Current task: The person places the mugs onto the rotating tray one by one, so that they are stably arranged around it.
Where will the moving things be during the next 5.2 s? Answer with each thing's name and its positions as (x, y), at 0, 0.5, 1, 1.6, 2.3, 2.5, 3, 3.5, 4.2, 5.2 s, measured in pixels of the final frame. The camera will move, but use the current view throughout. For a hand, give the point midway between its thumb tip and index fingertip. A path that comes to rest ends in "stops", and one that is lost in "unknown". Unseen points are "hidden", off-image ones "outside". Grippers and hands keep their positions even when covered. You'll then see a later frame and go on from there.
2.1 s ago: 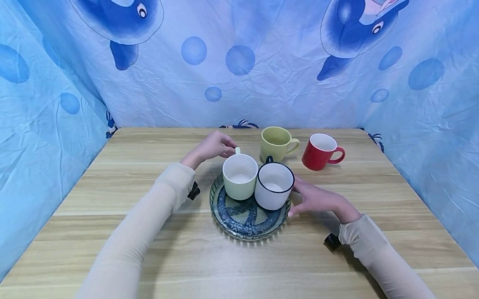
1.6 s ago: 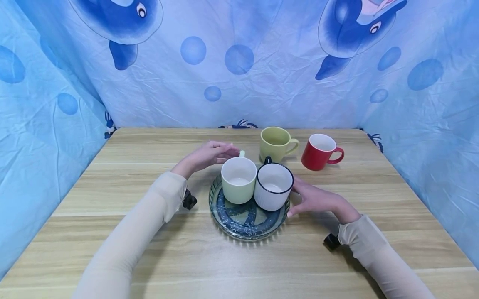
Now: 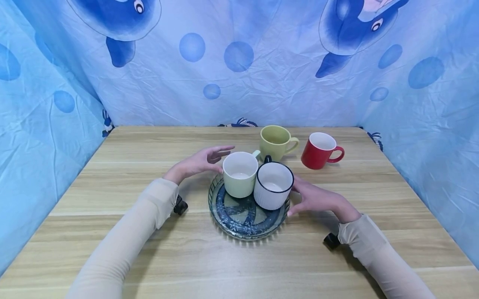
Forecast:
pale green mug: (240, 174) (241, 172) (242, 172) (242, 172) (242, 172) (242, 172) (241, 171) (239, 172) (234, 176) (229, 181)
white mug with black rim: (273, 185) (273, 185) (273, 185) (273, 185) (273, 185) (273, 185) (273, 184) (272, 182) (269, 177) (262, 172)
left hand: (225, 159) (223, 154) (223, 153) (221, 164) (210, 177) (212, 178) (214, 177) (214, 175) (210, 178) (207, 180)
right hand: (277, 193) (277, 193) (278, 193) (278, 194) (279, 195) (278, 195) (279, 194) (286, 185) (290, 168) (292, 143)

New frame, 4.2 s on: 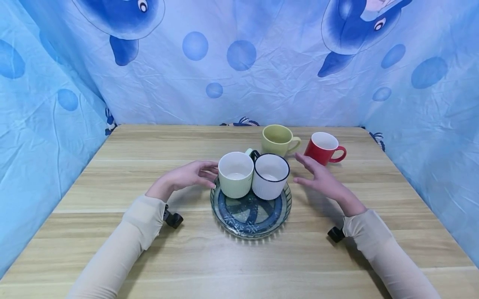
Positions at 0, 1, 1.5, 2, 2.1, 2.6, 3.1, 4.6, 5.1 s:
pale green mug: (236, 174) (230, 180) (229, 184) (229, 191) (230, 191) (231, 194) (231, 195) stops
white mug with black rim: (270, 176) (263, 171) (258, 168) (252, 166) (250, 167) stops
left hand: (212, 176) (209, 179) (207, 180) (206, 180) (206, 180) (206, 183) (206, 184) (208, 185) (209, 187)
right hand: (292, 167) (294, 142) (291, 141) (292, 146) (292, 146) (292, 152) (293, 153) stops

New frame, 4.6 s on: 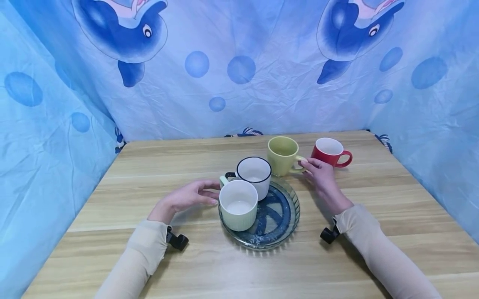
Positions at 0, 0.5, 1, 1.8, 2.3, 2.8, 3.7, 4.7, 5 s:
white mug with black rim: (254, 176) (252, 176) (249, 176) (247, 176) stops
olive green mug: (283, 155) (282, 156) (289, 154) (285, 161) (281, 165) (282, 172) (280, 179) stops
right hand: (299, 160) (298, 161) (308, 159) (306, 167) (300, 172) (303, 181) (299, 189) (297, 199) (297, 198)

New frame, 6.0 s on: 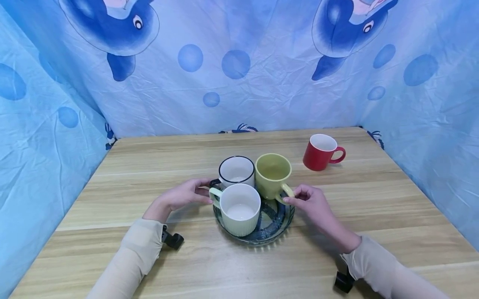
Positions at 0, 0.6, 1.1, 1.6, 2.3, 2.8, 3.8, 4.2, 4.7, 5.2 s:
pale green mug: (240, 209) (242, 212) (243, 212) (243, 213) (248, 214) (252, 215) (259, 214) stops
white mug with black rim: (237, 174) (235, 176) (234, 177) (234, 177) (233, 180) (231, 184) (230, 189) stops
olive green mug: (272, 175) (270, 174) (270, 173) (269, 173) (267, 171) (264, 170) (257, 168) stops
right hand: (285, 200) (283, 196) (283, 195) (283, 195) (286, 184) (289, 176) (315, 161) (345, 149) (339, 149) (337, 154)

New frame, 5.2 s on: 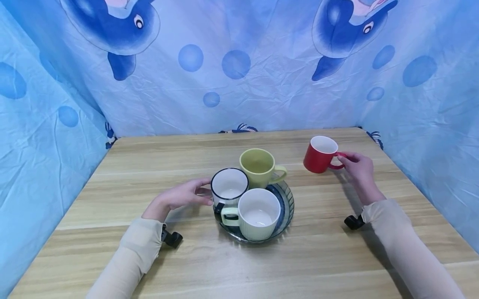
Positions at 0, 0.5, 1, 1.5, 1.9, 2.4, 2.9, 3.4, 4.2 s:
red mug: (320, 154) (319, 157) (315, 166) (319, 166) (312, 172) (302, 176) (292, 177) (285, 177) (280, 176)
right hand: (337, 154) (334, 164) (333, 170) (339, 171) (334, 177) (324, 180) (314, 181) (306, 183) (299, 188)

